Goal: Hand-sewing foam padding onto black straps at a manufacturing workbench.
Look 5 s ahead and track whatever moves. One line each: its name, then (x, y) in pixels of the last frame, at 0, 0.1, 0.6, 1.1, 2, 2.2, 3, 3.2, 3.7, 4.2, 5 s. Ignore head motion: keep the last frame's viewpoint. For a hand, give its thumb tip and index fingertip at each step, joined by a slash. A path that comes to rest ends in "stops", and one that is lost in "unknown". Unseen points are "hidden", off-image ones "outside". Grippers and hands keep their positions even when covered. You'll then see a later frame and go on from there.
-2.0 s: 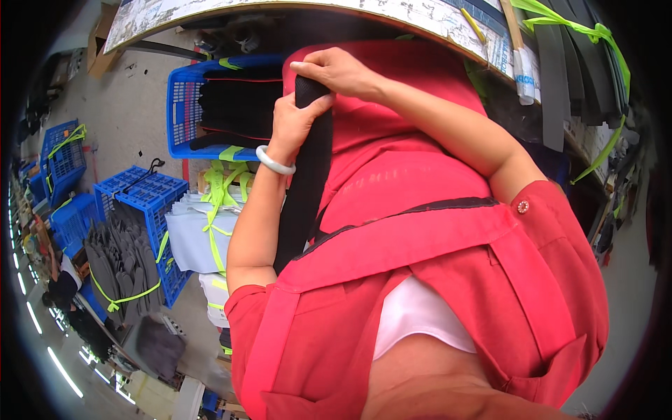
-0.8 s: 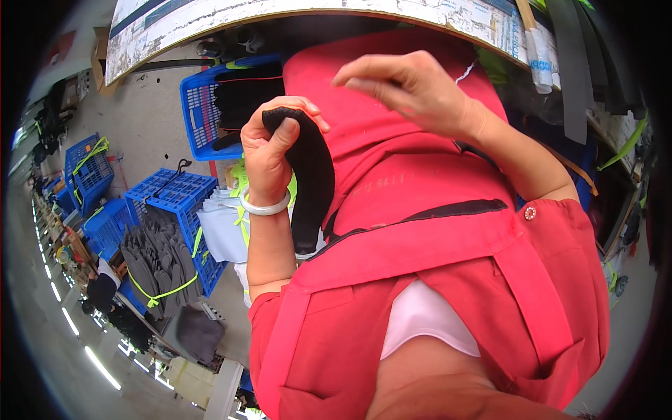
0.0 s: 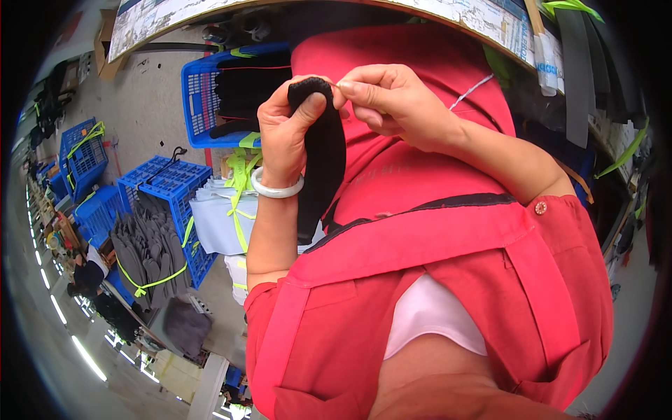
black padded strap: (326, 157) (321, 157) (309, 164) (321, 167) (303, 182) (300, 182) (323, 185) (319, 179) (317, 164) (251, 87) (244, 81)
yellow-handled awl: (346, 87) (337, 81) (343, 104) (345, 104) (372, 108) (372, 119) (383, 79) (417, 52) (489, 5) stops
left hand: (322, 96)/(327, 86) (317, 94)/(326, 82) (331, 123)/(329, 109) (341, 119)/(341, 109) (368, 132)/(371, 120) (373, 138)/(376, 126) (369, 138)/(373, 128) (366, 131)/(367, 102) (343, 128)/(345, 127) (233, 70)/(244, 64) (289, 82)/(288, 78)
right hand: (348, 88)/(342, 111) (344, 83)/(341, 103) (355, 108)/(352, 102) (348, 109)/(355, 126) (384, 109)/(382, 101) (387, 120)/(390, 112) (396, 79)/(396, 75) outside (334, 42)/(340, 45) (302, 135)/(313, 137) (314, 103)/(324, 104)

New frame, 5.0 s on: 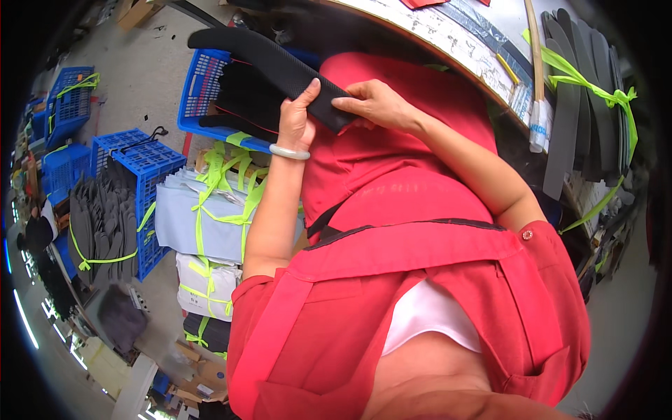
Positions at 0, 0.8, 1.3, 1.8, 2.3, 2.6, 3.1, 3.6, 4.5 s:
black padded strap: (275, 65) (267, 59) (301, 67) (291, 93) (283, 83) (281, 84) outside (346, 49) (407, 110)
left hand: (315, 82)/(314, 78) (311, 57)/(327, 55) (270, 58)/(288, 54) (196, 87)/(212, 80) (318, 84)/(318, 78) (318, 80)/(324, 78) outside (337, 22)/outside (331, 57)/(324, 43)
right hand: (336, 107)/(342, 112) (352, 84)/(344, 82) (380, 83)/(379, 84) (374, 102)/(368, 102) (369, 102)/(368, 106) (354, 81)/(360, 86) unknown

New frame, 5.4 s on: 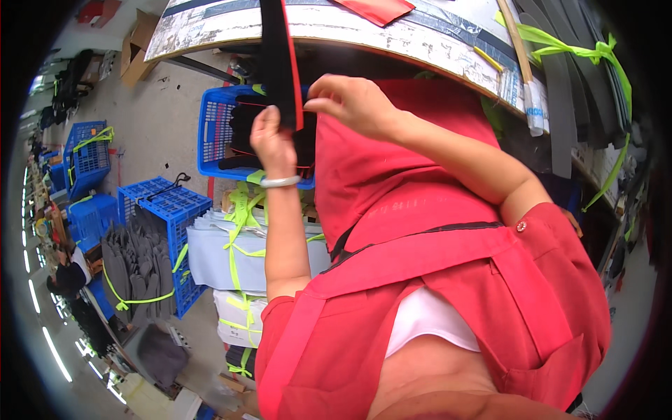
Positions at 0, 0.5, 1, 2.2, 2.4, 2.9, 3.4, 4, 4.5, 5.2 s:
black padded strap: (279, 52) (296, 37) (302, 42) (262, 136) (258, 125) stops
red and black fabric sleeve: (373, 7) (373, 7) (373, 7) (373, 7) (373, 7) outside (478, 46) (429, 74) (414, 29) (412, 42)
gray foam strip: (558, 100) (558, 100) (558, 100) (558, 100) (558, 100) (558, 100) (558, 100) (562, 106) (439, 80) (450, 114)
left hand: (271, 108)/(271, 107) (340, 90)/(338, 85) (285, 32)/(258, 22) (304, 143)/(302, 141) (298, 156)/(301, 159) (303, 86)/(313, 83) (339, 31)/(365, 30) (313, 20)/(319, 16) (292, 12)/(312, 5) (285, 23)/(296, 9)
right hand: (313, 107)/(316, 97) (342, 82)/(347, 93) (366, 80)/(369, 92) (343, 119)/(339, 119) (339, 128)/(333, 128) (373, 29)/(376, 28) (458, 107)/(455, 86) (556, 121)/(559, 119) (447, 95)/(435, 87) (369, 50)/(370, 44)

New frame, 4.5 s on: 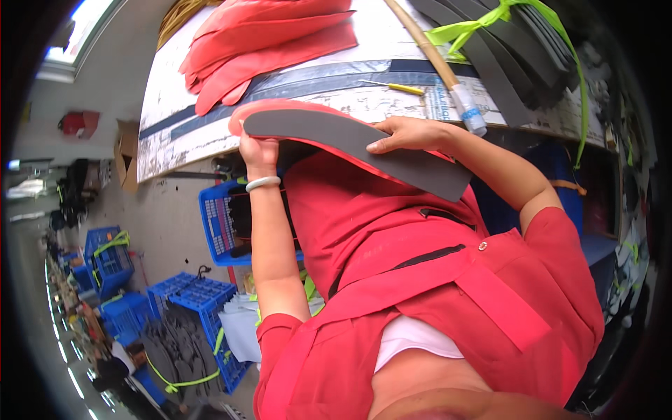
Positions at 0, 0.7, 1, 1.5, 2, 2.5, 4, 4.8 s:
red and black fabric sleeve: (320, 111) (274, 184) (273, 197) (285, 207) (291, 206) (322, 178) (331, 172) (193, 221)
gray foam strip: (362, 142) (367, 179) (352, 185) (349, 194) (351, 195) (352, 194) hidden (352, 207)
left hand: (237, 121)/(251, 107) (219, 162)/(223, 145) (218, 173)/(233, 157) (234, 191)/(250, 163) (244, 193)/(259, 165) (281, 190)/(289, 180) (333, 178)/(336, 177) (221, 183)/(230, 145)
right hand: (374, 153)/(366, 146) (284, 157)/(289, 146) (272, 167)/(283, 156) (267, 171)/(280, 155) (271, 180)/(276, 167) (285, 201)/(297, 185) (305, 160)/(308, 146) (269, 186)/(254, 164)

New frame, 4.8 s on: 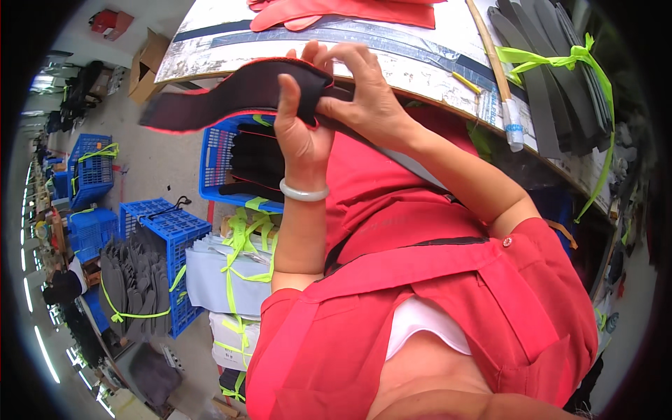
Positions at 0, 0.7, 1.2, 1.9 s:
red and black fabric sleeve: (239, 92) (301, 114) (312, 114) (304, 114)
gray foam strip: (399, 155) (419, 176) (419, 175) (422, 181)
left hand: (275, 77)/(293, 50) (320, 94)/(333, 90) (322, 94)/(341, 95) (323, 101)/(344, 100)
right hand: (320, 104)/(312, 77) (358, 142)/(340, 109) (364, 145)/(349, 129) (372, 154)/(352, 134)

